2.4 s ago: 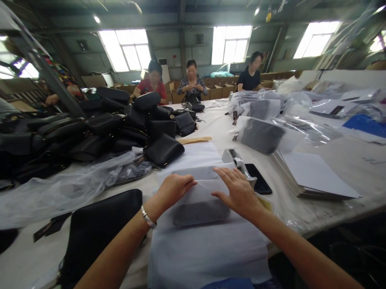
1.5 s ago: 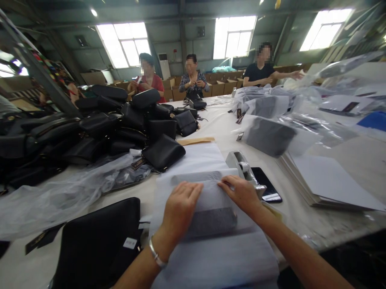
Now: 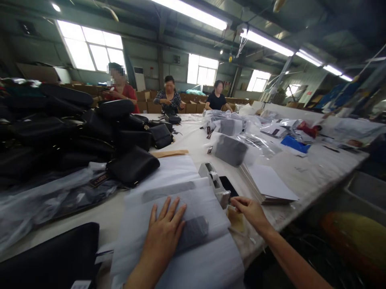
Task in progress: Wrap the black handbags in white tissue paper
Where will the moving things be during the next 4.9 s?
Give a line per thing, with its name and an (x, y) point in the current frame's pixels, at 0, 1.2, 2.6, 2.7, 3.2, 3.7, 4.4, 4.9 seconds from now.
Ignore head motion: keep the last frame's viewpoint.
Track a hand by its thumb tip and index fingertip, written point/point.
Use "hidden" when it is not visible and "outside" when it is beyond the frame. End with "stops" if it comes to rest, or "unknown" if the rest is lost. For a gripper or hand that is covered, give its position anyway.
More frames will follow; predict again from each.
black handbag wrapped in tissue paper: (178, 217) (172, 217) (171, 226) (172, 222) (161, 218) (147, 218) (148, 221) (170, 181)
left hand: (180, 220)/(186, 205) (184, 221)/(186, 206) (181, 219)/(182, 199) (171, 213)/(175, 196) (153, 203)/(153, 189) (148, 202)/(148, 187) (161, 208)/(162, 191) (138, 203)/(136, 183)
right hand: (231, 201)/(230, 202) (204, 173)/(206, 171) unknown

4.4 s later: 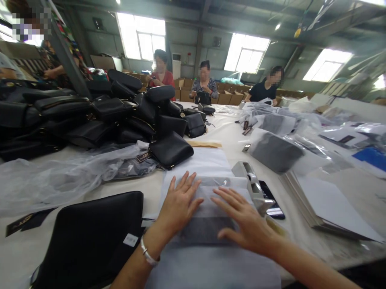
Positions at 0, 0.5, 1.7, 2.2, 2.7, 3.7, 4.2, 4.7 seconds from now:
black handbag wrapped in tissue paper: (205, 211) (208, 179) (272, 153) (270, 150) (264, 139) stops
black handbag with gold zipper: (171, 150) (171, 150) (171, 150) (171, 150) (171, 150) (176, 148) (190, 125) (224, 150)
black handbag with strap: hidden hidden hidden hidden hidden (131, 139) (136, 139) (148, 144)
left hand: (199, 197)/(200, 180) (182, 187)/(179, 168) (220, 169)/(217, 155) unknown
right hand: (220, 223)/(211, 197) (225, 194)/(217, 172) (283, 154)/(284, 144) (262, 161)/(266, 172) (254, 151)/(255, 151) (183, 141)/(190, 143) (205, 120)/(213, 119) unknown

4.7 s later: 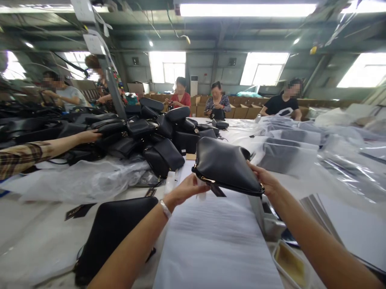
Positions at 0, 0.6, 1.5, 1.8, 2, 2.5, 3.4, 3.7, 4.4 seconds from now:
black handbag with gold zipper: (226, 166) (216, 201) (224, 209) (220, 208) (219, 209) (218, 209) (220, 215) stops
white tissue paper sheet: (214, 233) (214, 233) (214, 233) (214, 233) (214, 233) (213, 194) (214, 207) (214, 196) (221, 203)
left hand: (212, 187)/(211, 173) (188, 216)/(193, 197) (214, 218)/(215, 198) (216, 222)/(222, 202) (213, 223)/(222, 202) (213, 228)/(221, 201) (202, 179)/(210, 172) (200, 201)/(205, 202) (210, 209)/(219, 201)

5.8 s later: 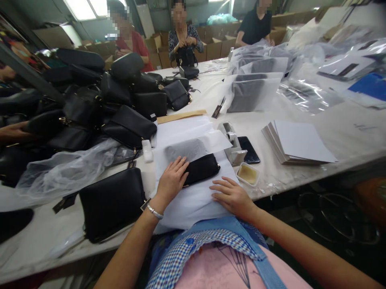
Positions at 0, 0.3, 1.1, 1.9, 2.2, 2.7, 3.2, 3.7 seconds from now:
white tissue paper sheet: (194, 177) (192, 180) (193, 177) (188, 166) (186, 166) (189, 163) stops
left hand: (187, 173)/(190, 163) (187, 168)/(189, 161) (190, 177)/(189, 165) (178, 154)/(184, 159) (176, 160)/(179, 155) (167, 152)/(169, 153) (170, 147)/(172, 148) (162, 155)/(159, 149)
right hand: (215, 198)/(213, 198) (207, 174)/(205, 175) (205, 190)/(196, 185) (188, 152)/(188, 157) (184, 145)/(185, 147) (185, 143)/(186, 143) (189, 142)/(189, 142) (191, 141)/(191, 140)

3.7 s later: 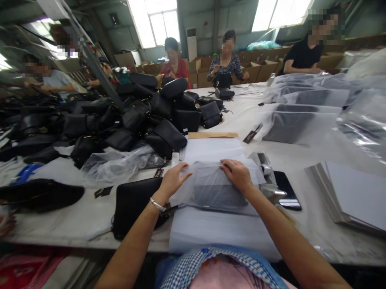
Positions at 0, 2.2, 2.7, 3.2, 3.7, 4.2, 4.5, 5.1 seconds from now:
black handbag with gold zipper: (220, 187) (228, 182) (218, 173) (222, 176) (225, 181) (224, 183) stops
white tissue paper sheet: (216, 185) (227, 176) (219, 171) (223, 173) (226, 179) (224, 181) stops
left hand: (191, 174)/(188, 167) (218, 182)/(221, 177) (215, 177)/(212, 179) (213, 179)/(212, 179) (215, 181)/(217, 180) (218, 176)/(217, 179) (221, 169)/(222, 174) (224, 176)/(221, 179)
right hand: (221, 166)/(221, 164) (240, 195)/(236, 195) unknown

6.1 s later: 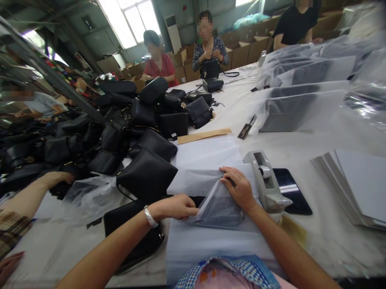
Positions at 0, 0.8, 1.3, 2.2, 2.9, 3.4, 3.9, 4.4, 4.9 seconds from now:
white tissue paper sheet: (214, 198) (215, 199) (214, 197) (209, 196) (206, 197) stops
left hand: (201, 212)/(188, 220) (202, 209)/(205, 211) (190, 196)/(192, 197) (185, 194)/(189, 191) (180, 176)/(184, 172) (201, 185)/(201, 179) (193, 181)/(197, 182) (195, 172)/(194, 173) (196, 174)/(201, 169)
right hand: (222, 179)/(223, 179) (222, 179)/(223, 179) (222, 179)/(223, 179) (220, 188)/(220, 188) (222, 178)/(219, 179) (223, 180)/(217, 179) (223, 181)/(217, 177) (219, 171)/(218, 171) (219, 168)/(220, 169)

